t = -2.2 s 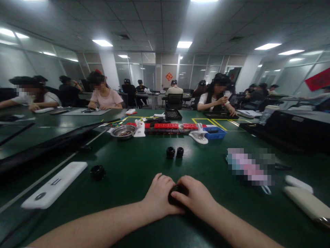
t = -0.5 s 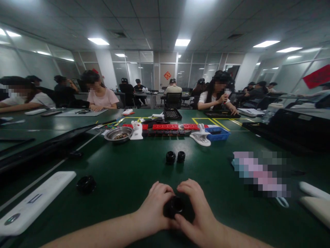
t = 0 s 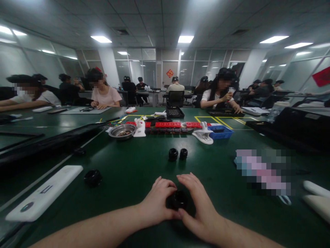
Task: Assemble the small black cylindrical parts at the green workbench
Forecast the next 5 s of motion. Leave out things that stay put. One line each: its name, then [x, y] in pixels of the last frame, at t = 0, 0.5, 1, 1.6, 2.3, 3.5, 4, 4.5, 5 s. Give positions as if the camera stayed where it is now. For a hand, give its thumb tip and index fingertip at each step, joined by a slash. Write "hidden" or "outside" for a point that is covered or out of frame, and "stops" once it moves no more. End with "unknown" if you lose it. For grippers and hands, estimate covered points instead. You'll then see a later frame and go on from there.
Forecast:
right hand: [182, 209]/[178, 182] [180, 208]/[178, 179] [182, 205]/[179, 180] [180, 203]/[179, 181] [183, 210]/[175, 189] [172, 157]/[170, 147] [171, 202]/[171, 187] [183, 205]/[176, 182] [183, 206]/[173, 189]

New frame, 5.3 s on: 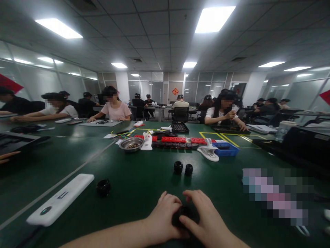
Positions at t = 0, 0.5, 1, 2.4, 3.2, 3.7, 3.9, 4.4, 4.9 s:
right hand: [187, 219]/[182, 199] [186, 219]/[183, 197] [187, 220]/[182, 198] [191, 228]/[179, 198] [183, 222]/[184, 209] [188, 224]/[180, 209] [185, 216]/[184, 204] [188, 219]/[183, 207] [189, 223]/[184, 211]

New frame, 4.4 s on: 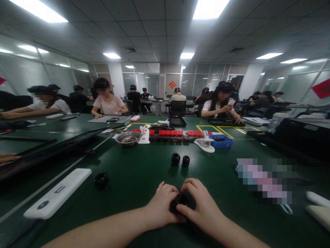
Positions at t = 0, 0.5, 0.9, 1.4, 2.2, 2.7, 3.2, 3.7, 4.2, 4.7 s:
right hand: [185, 205]/[180, 195] [186, 208]/[181, 199] [185, 203]/[183, 196] [183, 211]/[180, 197] [183, 202]/[182, 187] [184, 205]/[182, 189] [184, 206]/[182, 193] [184, 209]/[180, 196] [185, 208]/[178, 195] [186, 209]/[177, 195]

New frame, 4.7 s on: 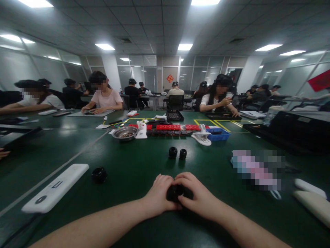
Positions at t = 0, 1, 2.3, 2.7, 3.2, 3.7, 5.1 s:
right hand: [182, 198]/[174, 185] [181, 200]/[176, 180] [182, 200]/[176, 180] [184, 198]/[174, 184] [186, 202]/[174, 180] [182, 203]/[174, 182] [178, 193]/[179, 178]

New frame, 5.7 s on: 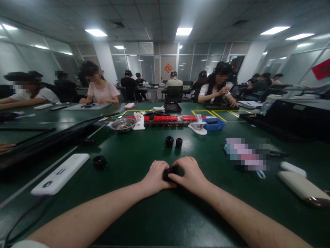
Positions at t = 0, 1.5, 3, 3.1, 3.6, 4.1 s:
right hand: [172, 176]/[174, 169] [175, 176]/[171, 161] [175, 175]/[172, 163] [174, 174]/[174, 166] [174, 175]/[173, 168] [176, 178]/[171, 169]

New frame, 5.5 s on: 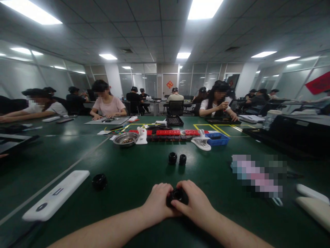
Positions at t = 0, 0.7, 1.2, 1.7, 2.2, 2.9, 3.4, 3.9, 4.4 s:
right hand: [178, 202]/[176, 190] [181, 201]/[176, 181] [179, 199]/[176, 186] [179, 199]/[177, 184] [180, 201]/[176, 182] [177, 202]/[177, 190] [179, 202]/[177, 190] [179, 202]/[176, 192] [178, 200]/[176, 193]

